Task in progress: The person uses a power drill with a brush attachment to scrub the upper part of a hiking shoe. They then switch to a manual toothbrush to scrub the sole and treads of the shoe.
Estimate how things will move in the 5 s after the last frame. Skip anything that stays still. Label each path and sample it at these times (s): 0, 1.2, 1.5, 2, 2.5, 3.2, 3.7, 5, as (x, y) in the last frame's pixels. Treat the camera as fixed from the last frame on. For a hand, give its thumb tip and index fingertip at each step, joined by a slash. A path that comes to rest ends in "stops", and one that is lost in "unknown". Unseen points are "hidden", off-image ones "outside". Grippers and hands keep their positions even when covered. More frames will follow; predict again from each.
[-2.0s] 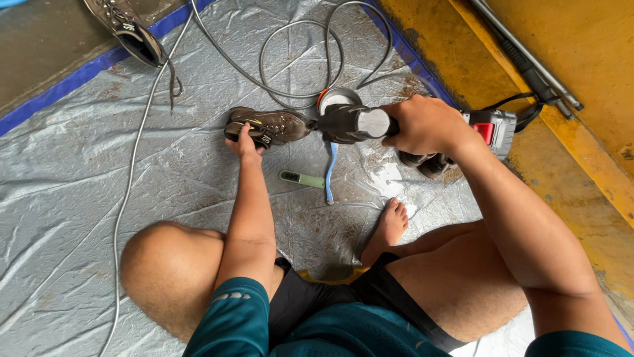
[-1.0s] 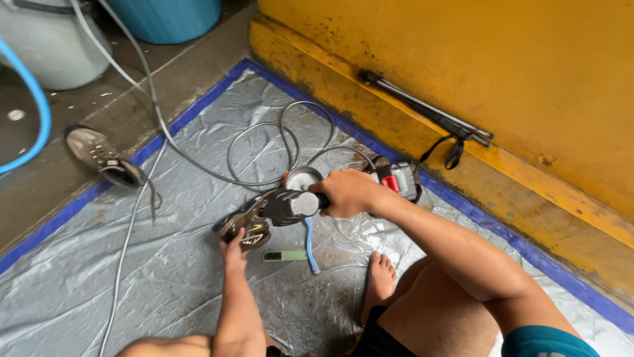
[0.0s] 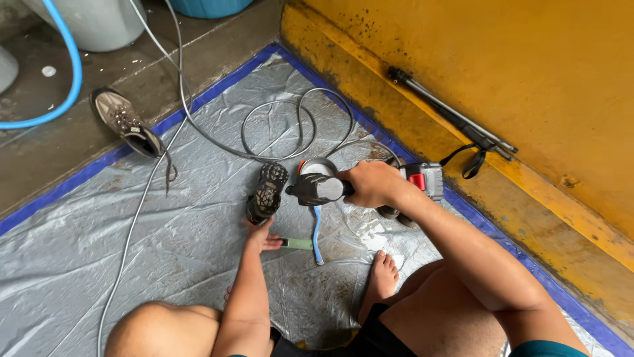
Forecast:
brown hiking shoe with black treaded sole: (267, 192) (257, 194) (258, 192) (260, 194) (267, 193) (259, 191) (258, 181) (265, 196)
black cordless drill-style washer gun: (342, 187) (342, 202) (340, 202) (350, 180) (356, 179) (354, 170) (354, 168) (349, 191)
left hand: (274, 212)/(248, 217) (253, 195)/(252, 208) (257, 200)/(253, 212) (265, 206)/(250, 214) (271, 209)/(242, 204) (273, 224)/(241, 198) (262, 186)/(241, 196) (249, 194)/(240, 211)
right hand: (342, 202)/(340, 186) (351, 214)/(338, 203) (349, 211)/(336, 204) (349, 194)/(352, 180) (353, 198)/(362, 184) (351, 189)/(357, 174) (349, 187)/(357, 173) (349, 209)/(353, 195)

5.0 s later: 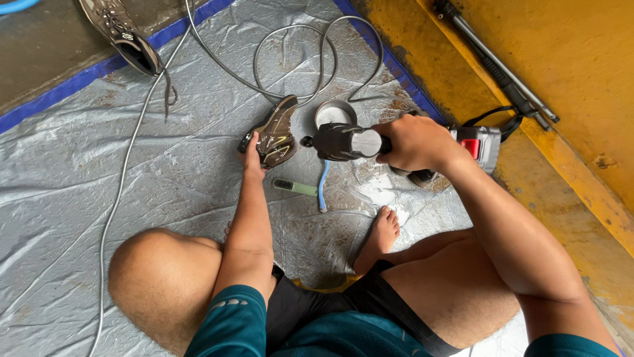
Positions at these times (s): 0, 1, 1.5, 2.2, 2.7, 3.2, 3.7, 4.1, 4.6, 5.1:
brown hiking shoe with black treaded sole: (274, 134) (262, 122) (263, 135) (274, 115) (275, 105) (272, 110) (293, 119) (292, 121) (287, 120) (277, 122)
black cordless drill-style washer gun: (376, 143) (383, 125) (370, 137) (390, 107) (395, 141) (393, 149) (389, 155) (391, 160) (389, 153) (389, 153)
left hand: (258, 129)/(246, 146) (261, 147)/(252, 124) (264, 130)/(260, 146) (256, 129)/(269, 139) (258, 125)/(269, 131) (254, 136)/(268, 139) (270, 144)/(290, 146) (267, 145)/(291, 146) (259, 148)/(291, 149) (265, 118)/(260, 97)
right hand: (374, 163)/(380, 147) (379, 145)/(387, 129) (365, 156)/(369, 139) (373, 112)/(387, 113) (391, 135)/(393, 143) (387, 147)/(390, 156) (382, 153)/(384, 161) (386, 159)/(390, 174) (292, 127)/(302, 96) (283, 114)/(283, 99)

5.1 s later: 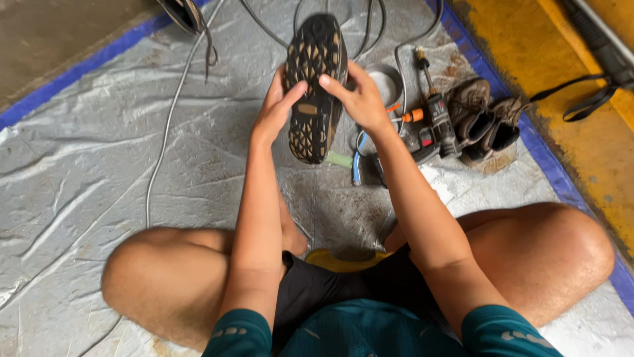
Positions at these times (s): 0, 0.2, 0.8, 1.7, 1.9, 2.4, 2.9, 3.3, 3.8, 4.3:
brown hiking shoe with black treaded sole: (315, 87) (318, 75) (317, 67) (336, 80) (337, 79) (341, 76) (340, 79) (339, 82) (312, 116) (317, 121)
left hand: (302, 83)/(299, 60) (316, 69)/(306, 41) (314, 73)/(299, 36) (344, 102)/(326, 41) (345, 102)/(329, 38) (342, 58)/(345, 36) (338, 68)/(342, 40) (336, 68)/(341, 44) (309, 80)/(309, 86) (316, 85)/(314, 89)
right hand: (322, 78)/(323, 62) (332, 76)/(329, 61) (327, 112)/(339, 51) (350, 85)/(349, 57) (348, 86)/(351, 56) (348, 90)/(354, 59) (346, 92)/(351, 62) (345, 92)/(348, 63) (355, 92)/(351, 98) (358, 142)/(362, 125)

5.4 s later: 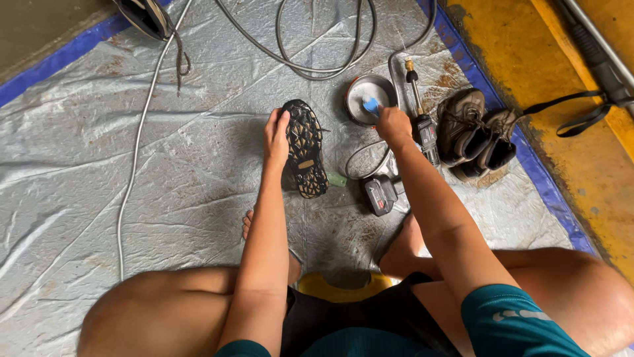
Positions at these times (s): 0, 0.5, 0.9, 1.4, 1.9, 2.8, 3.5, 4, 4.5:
brown hiking shoe with black treaded sole: (305, 148) (305, 147) (312, 150) (310, 152) (315, 155) (320, 159) (317, 161) stops
light blue long-handled scrub brush: (382, 115) (377, 112) (374, 114) (381, 108) (380, 143) (356, 157) stops
left hand: (285, 114)/(292, 115) (287, 113)/(294, 114) (301, 113)/(305, 116) (308, 119)/(306, 116) (299, 120)/(309, 125) (316, 117)/(321, 106) (316, 94)/(319, 89) (272, 115)/(268, 110) (336, 110)/(330, 105)
right hand: (378, 113)/(383, 115) (374, 113)/(379, 117) (367, 117)/(369, 119) (377, 111)/(378, 105) (342, 112)/(353, 116) (325, 131)/(330, 117) (322, 132)/(326, 117) (322, 133)/(327, 116) (317, 126)/(327, 126)

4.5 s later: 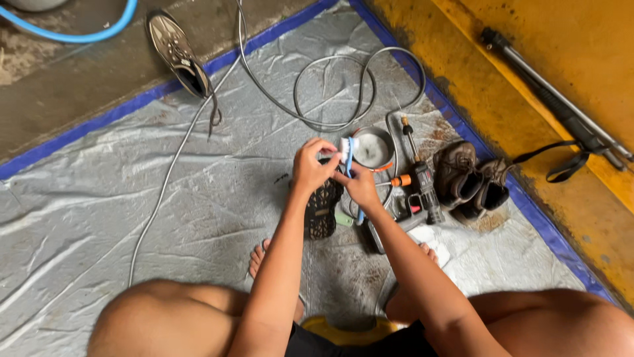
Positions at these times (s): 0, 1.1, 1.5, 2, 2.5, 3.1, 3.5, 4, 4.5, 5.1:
light blue long-handled scrub brush: (353, 178) (343, 171) (338, 170) (343, 175) (355, 179) (377, 161) (359, 159) (353, 160) (359, 159) (371, 154)
left hand: (341, 155)/(336, 151) (341, 155)/(332, 151) (331, 155)/(327, 156) (320, 161)/(313, 148) (327, 165)/(329, 160) (337, 180)/(325, 155) (336, 181)/(325, 158) stops
right hand: (325, 169)/(333, 169) (331, 171)/(340, 170) (330, 173)/(337, 164) (326, 171)/(338, 175) (328, 171)/(340, 174) (348, 162)/(351, 158) (325, 170)/(340, 165) (320, 173)/(335, 168) (324, 170)/(341, 165) (331, 161)/(349, 159)

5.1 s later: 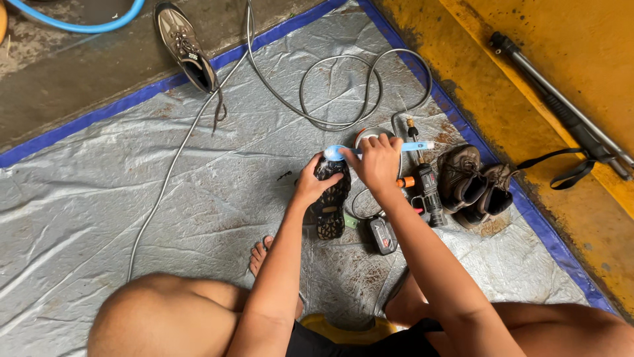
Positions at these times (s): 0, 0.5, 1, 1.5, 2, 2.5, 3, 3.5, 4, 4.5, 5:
light blue long-handled scrub brush: (378, 150) (373, 154) (367, 156) (371, 156) (382, 151) (375, 156) (366, 158) (381, 152) (387, 148) (381, 152) (391, 155)
right hand: (338, 156)/(356, 154) (337, 162)/(356, 159) (332, 166)/(352, 161) (338, 165)/(355, 160) (345, 156)/(366, 154) (340, 164)/(359, 161) (331, 163)/(350, 161) (347, 155)/(366, 155) (351, 153)/(371, 152) (346, 158)/(366, 156) (361, 152)/(377, 157)

